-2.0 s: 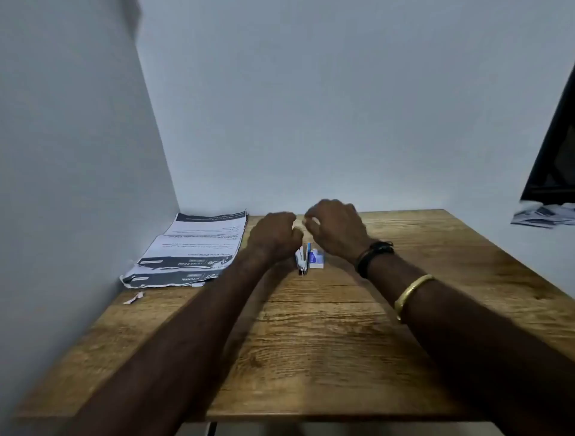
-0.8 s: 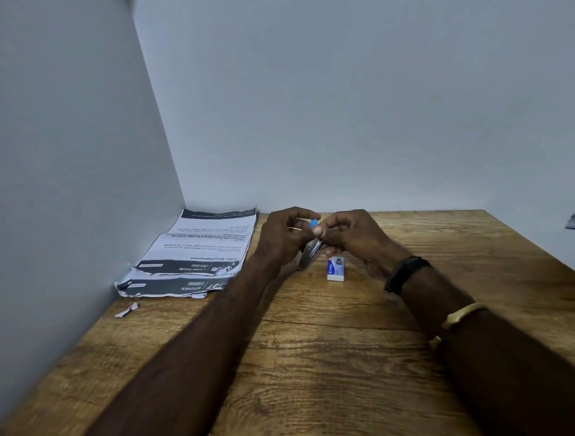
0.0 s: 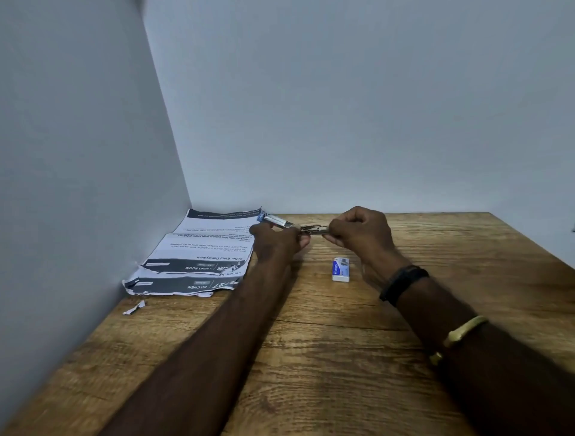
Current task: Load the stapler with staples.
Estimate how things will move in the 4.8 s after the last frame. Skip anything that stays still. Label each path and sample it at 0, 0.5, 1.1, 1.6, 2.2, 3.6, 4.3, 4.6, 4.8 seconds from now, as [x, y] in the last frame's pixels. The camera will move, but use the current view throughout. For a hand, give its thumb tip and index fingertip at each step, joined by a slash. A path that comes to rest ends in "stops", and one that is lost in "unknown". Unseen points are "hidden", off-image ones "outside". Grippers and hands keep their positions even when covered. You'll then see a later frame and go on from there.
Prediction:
silver stapler with blue tips: [295, 227] [303, 224] [339, 232] [338, 239] [330, 238] [321, 233] [324, 236] [333, 244] [334, 248]
left hand: [300, 230]/[280, 226] [292, 219]/[275, 221] [337, 221]/[326, 238] [338, 229]/[328, 248] [330, 247]/[324, 235] [327, 237]/[315, 225] [333, 243]/[328, 230] [333, 250]/[330, 235] [331, 253]/[331, 238]
right hand: [328, 230]/[333, 227] [335, 223]/[336, 222] [343, 229]/[337, 225] [340, 234]/[335, 232] [350, 233]/[344, 230] [350, 229]/[334, 225] [338, 231]/[348, 229] [341, 239]/[351, 225] [336, 246]/[347, 231]

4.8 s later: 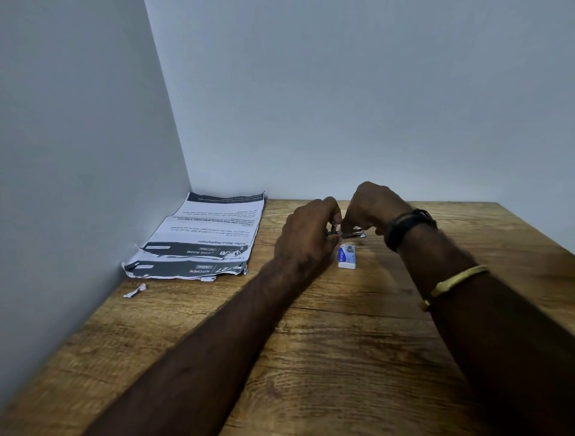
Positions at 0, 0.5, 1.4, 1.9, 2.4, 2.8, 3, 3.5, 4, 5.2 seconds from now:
silver stapler with blue tips: [341, 234] [331, 225] [321, 241] [326, 239] [314, 242] stops
small blue and white staple box: [347, 256] [347, 256] [347, 256] [342, 247] [326, 209] [314, 206] [312, 206] [312, 206] [316, 212] [312, 209]
left hand: [338, 239]/[339, 224] [330, 235]/[322, 219] [322, 244]/[310, 228] [326, 243]/[316, 222] [332, 210]/[319, 206] [317, 199]/[304, 207] [318, 201]/[302, 208] [316, 200]/[300, 206] [322, 207]/[308, 211] [313, 201]/[302, 206]
right hand: [342, 232]/[354, 217] [337, 214]/[347, 221] [326, 246]/[330, 243] [340, 260]/[333, 234] [329, 230]/[324, 184] [330, 219]/[326, 204] [324, 208]/[325, 205] [334, 215]/[331, 208] [330, 212]/[331, 216] [340, 257]/[344, 261]

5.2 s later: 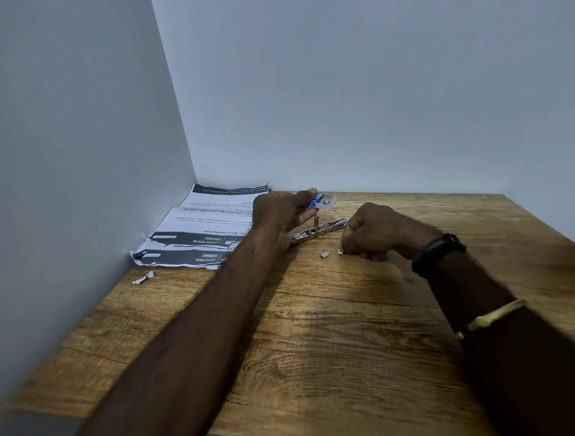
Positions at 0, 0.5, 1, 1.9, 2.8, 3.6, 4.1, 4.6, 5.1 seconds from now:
small blue and white staple box: [315, 200] [316, 203] [316, 205] [318, 203] [314, 202] [325, 213] [324, 208] [327, 205] [348, 218]
left hand: [317, 192]/[305, 196] [316, 197]/[308, 200] [316, 199]/[307, 202] [319, 197]/[311, 201] [315, 194]/[300, 199] [327, 206]/[317, 208] [326, 202]/[317, 206] [322, 204]/[326, 205] [332, 209]/[333, 210]
right hand: [343, 247]/[347, 250] [341, 210]/[325, 201] [339, 208]/[327, 205] [334, 211]/[332, 192] [321, 259]/[319, 256] [337, 210]/[334, 210] [339, 209]/[336, 203] [336, 205]/[336, 199] [350, 233]/[350, 216]

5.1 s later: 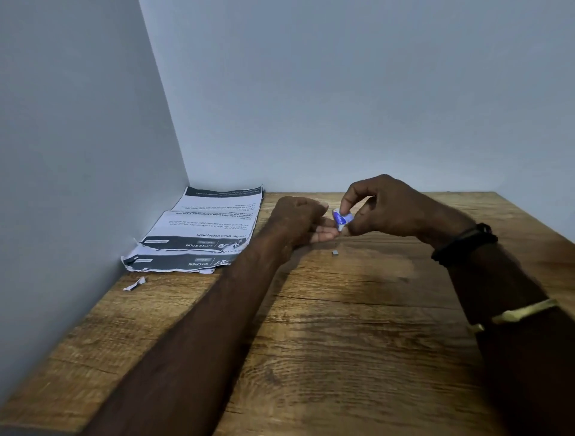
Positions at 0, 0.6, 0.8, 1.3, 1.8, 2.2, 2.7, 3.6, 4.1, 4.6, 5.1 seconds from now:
silver stapler with blue tips: [318, 230] [325, 227] [323, 229] [323, 227] [335, 220] [336, 221] [335, 216] [337, 210] stops
small blue and white staple box: [342, 219] [363, 260] stops
smaller strip of staples: [335, 253] [335, 253] [335, 253] [337, 241] [339, 230] [341, 220] hidden hidden hidden hidden hidden
left hand: [326, 210]/[327, 211] [323, 233]/[308, 212] [319, 237]/[310, 226] [318, 226]/[313, 225] [331, 219]/[326, 217] [336, 220]/[333, 217] [330, 216]/[326, 215] [329, 211]/[323, 188] [322, 214]/[338, 197] [316, 212]/[338, 200] [322, 211]/[325, 191]
right hand: [345, 234]/[345, 217] [364, 280]/[356, 255] [340, 245]/[335, 233] [341, 237]/[333, 235] [339, 216]/[337, 213] [346, 221]/[343, 214] [345, 215]/[336, 201] [355, 208]/[355, 206] [356, 208]/[355, 205] [356, 205]/[356, 203] [361, 206]/[358, 193]

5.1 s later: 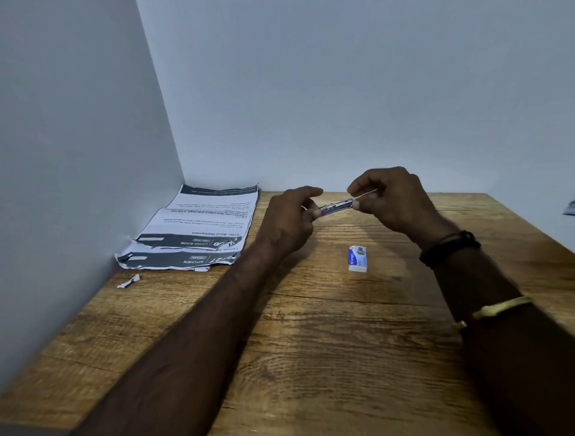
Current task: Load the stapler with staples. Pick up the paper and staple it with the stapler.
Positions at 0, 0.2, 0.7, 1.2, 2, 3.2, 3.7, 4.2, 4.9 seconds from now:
silver stapler with blue tips: [332, 208] [329, 211] [308, 223] [321, 200] [338, 210] [330, 263] [325, 248] stops
left hand: [316, 210]/[320, 190] [320, 220]/[313, 205] [301, 217]/[301, 211] [321, 211]/[324, 205] [345, 227]/[335, 212] [307, 228]/[317, 225] [257, 197]/[255, 202] [212, 219]/[211, 211] [197, 207]/[195, 196]
right hand: [356, 205]/[352, 192] [349, 204]/[343, 197] [322, 236]/[307, 218] [317, 205]/[323, 194] [333, 193]/[329, 196] [308, 248]/[327, 233] [277, 211]/[278, 210] [244, 213]/[252, 206] [249, 202]/[244, 197]

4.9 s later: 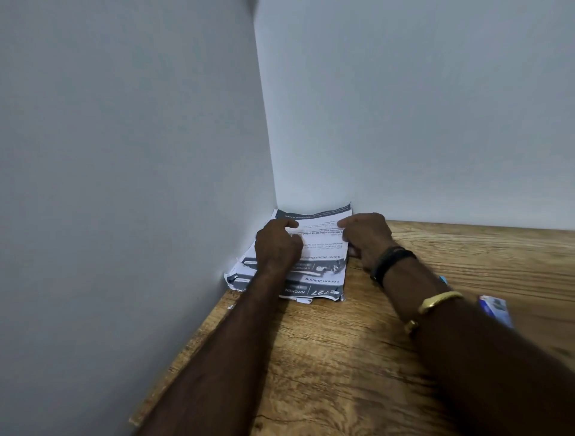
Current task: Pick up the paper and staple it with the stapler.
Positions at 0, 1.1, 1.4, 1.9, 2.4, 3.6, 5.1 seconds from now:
silver stapler with blue tips: [443, 280] [443, 280] [443, 280] [440, 297] [440, 247] [425, 201] [439, 290]
printed paper with dark border: [316, 234] [420, 205] [426, 230] [426, 245] [428, 264] [450, 262] [426, 222]
left hand: [296, 234]/[294, 222] [356, 201]/[355, 200] [373, 232]/[363, 213] [377, 241]/[361, 216] [379, 243]/[382, 214] [390, 228]/[383, 209] [377, 221]/[360, 199]
right hand: [347, 232]/[342, 225] [491, 211]/[485, 204] [488, 251]/[485, 236] [432, 302]/[454, 287] [431, 260]/[438, 238] [423, 214]/[427, 198] [430, 290]/[443, 270]

